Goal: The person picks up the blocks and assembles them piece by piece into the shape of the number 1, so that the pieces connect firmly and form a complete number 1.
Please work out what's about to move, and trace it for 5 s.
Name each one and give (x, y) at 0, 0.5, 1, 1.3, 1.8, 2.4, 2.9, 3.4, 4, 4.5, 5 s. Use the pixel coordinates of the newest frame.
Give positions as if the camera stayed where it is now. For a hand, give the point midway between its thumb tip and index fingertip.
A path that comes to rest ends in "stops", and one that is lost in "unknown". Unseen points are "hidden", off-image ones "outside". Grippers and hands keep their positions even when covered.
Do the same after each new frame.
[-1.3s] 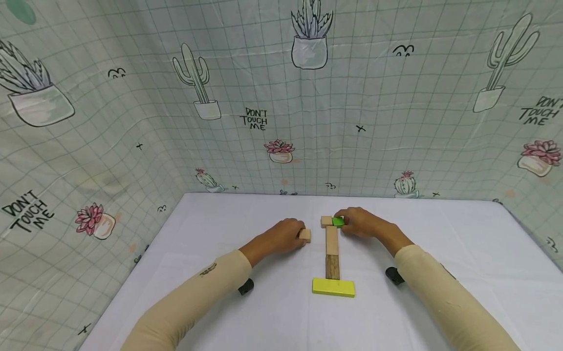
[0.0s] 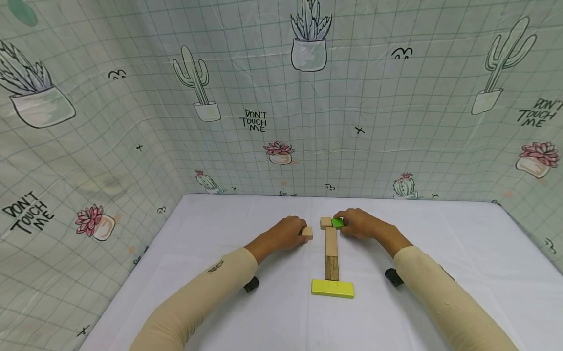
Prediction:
small natural wooden cube: (307, 232) (308, 230) (309, 228) (309, 228) (310, 228) (312, 228) (313, 226) stops

